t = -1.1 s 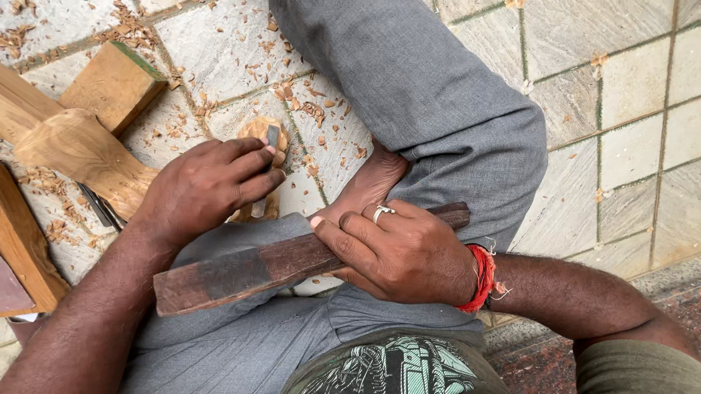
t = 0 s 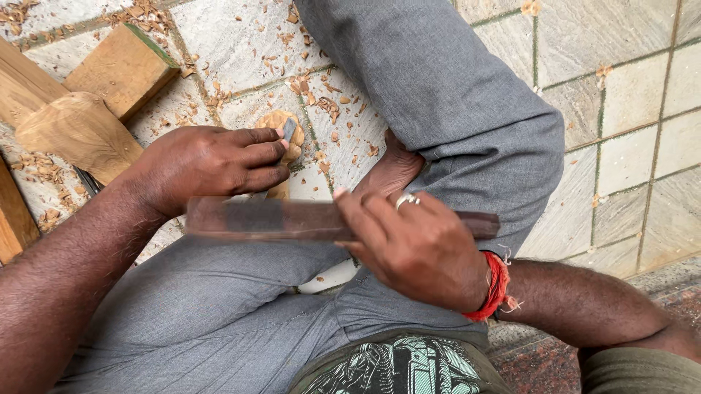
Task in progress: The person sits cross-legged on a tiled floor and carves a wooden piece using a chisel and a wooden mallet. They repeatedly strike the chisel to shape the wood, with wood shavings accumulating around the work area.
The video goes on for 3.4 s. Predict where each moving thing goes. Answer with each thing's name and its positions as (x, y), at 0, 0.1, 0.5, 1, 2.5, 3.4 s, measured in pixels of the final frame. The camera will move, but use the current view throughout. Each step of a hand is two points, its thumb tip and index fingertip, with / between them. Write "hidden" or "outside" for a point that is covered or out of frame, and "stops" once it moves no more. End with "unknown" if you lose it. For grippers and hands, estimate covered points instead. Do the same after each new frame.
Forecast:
dark wooden mallet: (340, 221) (337, 227) (317, 251) (321, 241) (407, 126) (380, 130)
left hand: (254, 172)/(285, 163) (256, 173)/(285, 162) (264, 158)/(294, 152) (262, 186)/(289, 169) (315, 115)/(325, 98) (284, 142)/(283, 129)
right hand: (348, 256)/(341, 199) (346, 259)/(342, 202) (342, 278)/(331, 215) (338, 268)/(330, 209) (379, 171)/(394, 129) (359, 158)/(370, 127)

